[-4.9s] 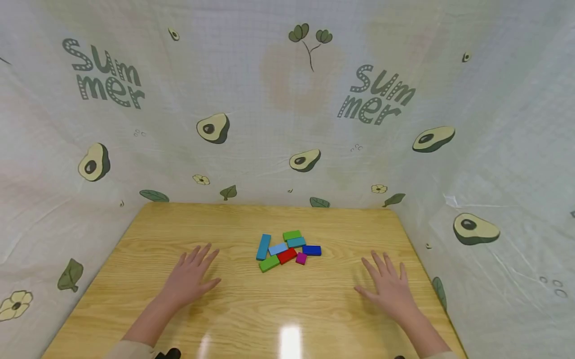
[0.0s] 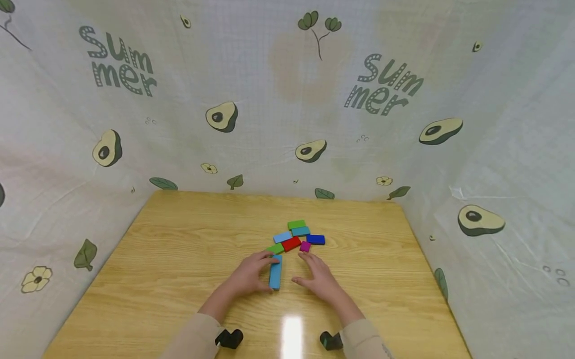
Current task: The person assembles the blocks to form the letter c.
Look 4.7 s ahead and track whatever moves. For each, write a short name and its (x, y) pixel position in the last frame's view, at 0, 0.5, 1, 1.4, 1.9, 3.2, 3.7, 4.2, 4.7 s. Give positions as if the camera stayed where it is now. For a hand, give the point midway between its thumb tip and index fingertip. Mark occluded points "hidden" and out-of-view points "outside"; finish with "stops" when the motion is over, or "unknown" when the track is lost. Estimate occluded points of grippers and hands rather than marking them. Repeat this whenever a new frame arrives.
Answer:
long cyan-blue block: (276, 272) (282, 279) (283, 281) (283, 280) (283, 280) (283, 280) (283, 276) (284, 269) (287, 263)
red block: (291, 243) (291, 243) (291, 243) (291, 243) (291, 243) (291, 244) (296, 248) (301, 254) (303, 260)
green block: (274, 249) (274, 249) (274, 249) (274, 249) (274, 249) (274, 249) (274, 249) (272, 244) (273, 237)
left hand: (277, 280) (284, 286) (284, 288) (283, 283) (283, 282) (282, 282) (281, 279) (282, 271) (286, 264)
right hand: (297, 269) (298, 274) (298, 271) (296, 264) (292, 256) (288, 249) (294, 253) (298, 259) (299, 265)

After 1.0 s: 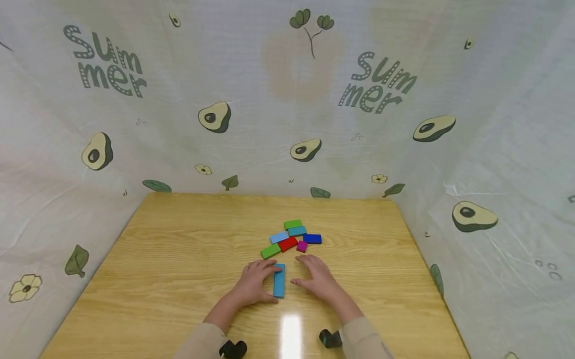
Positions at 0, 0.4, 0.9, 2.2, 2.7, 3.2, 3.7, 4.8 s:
long cyan-blue block: (279, 281) (280, 281) (280, 280) (280, 280) (280, 276) (281, 269) (284, 263) (285, 260)
red block: (287, 243) (287, 243) (287, 243) (287, 244) (292, 248) (298, 254) (299, 260) (293, 281)
green block: (270, 251) (270, 251) (270, 251) (270, 251) (270, 251) (268, 244) (269, 238) (269, 234)
left hand: (281, 288) (279, 283) (280, 283) (279, 283) (278, 279) (279, 271) (283, 265) unknown
right hand: (295, 271) (292, 265) (289, 256) (285, 249) (290, 253) (295, 259) (296, 266) (295, 284)

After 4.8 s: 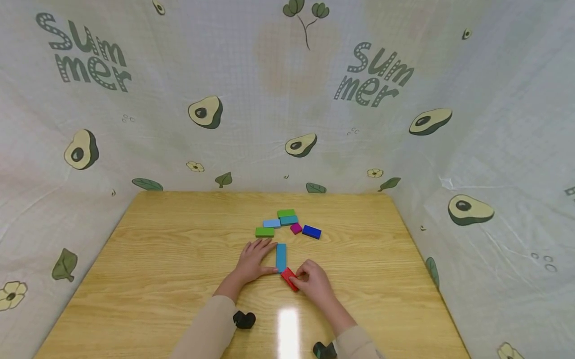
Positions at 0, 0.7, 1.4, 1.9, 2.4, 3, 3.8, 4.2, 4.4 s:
right hand: (292, 282) (289, 287) (286, 293) (285, 292) (286, 292) (286, 292) (295, 273) (306, 246) (308, 241)

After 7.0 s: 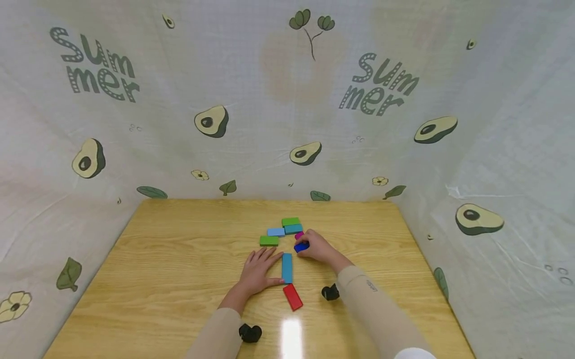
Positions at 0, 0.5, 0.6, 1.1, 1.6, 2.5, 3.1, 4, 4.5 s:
right hand: (297, 253) (293, 249) (293, 249) (290, 249) (290, 249) (292, 239) (288, 234) (291, 228) (290, 227)

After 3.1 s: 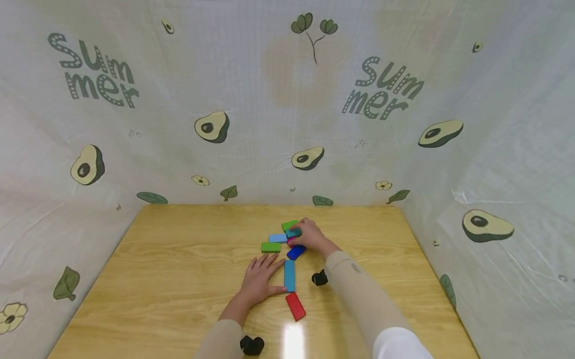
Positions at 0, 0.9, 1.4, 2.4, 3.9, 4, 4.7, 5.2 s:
short teal block: (294, 232) (294, 229) (292, 228) (304, 231) (318, 246) stops
right hand: (290, 240) (293, 234) (292, 232) (304, 235) (317, 250) stops

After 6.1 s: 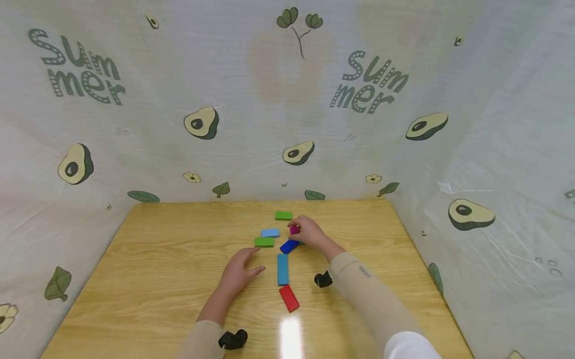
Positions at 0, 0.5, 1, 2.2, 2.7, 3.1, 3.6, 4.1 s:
green block: (264, 241) (264, 241) (264, 241) (271, 242) (286, 250) (299, 258) (309, 269) (312, 280)
left hand: (263, 261) (251, 261) (246, 261) (254, 262) (266, 259) (275, 261) (285, 266) (288, 272)
right hand: (289, 235) (271, 242) (267, 248) (274, 248) (291, 256) (303, 264) (314, 277) (318, 288)

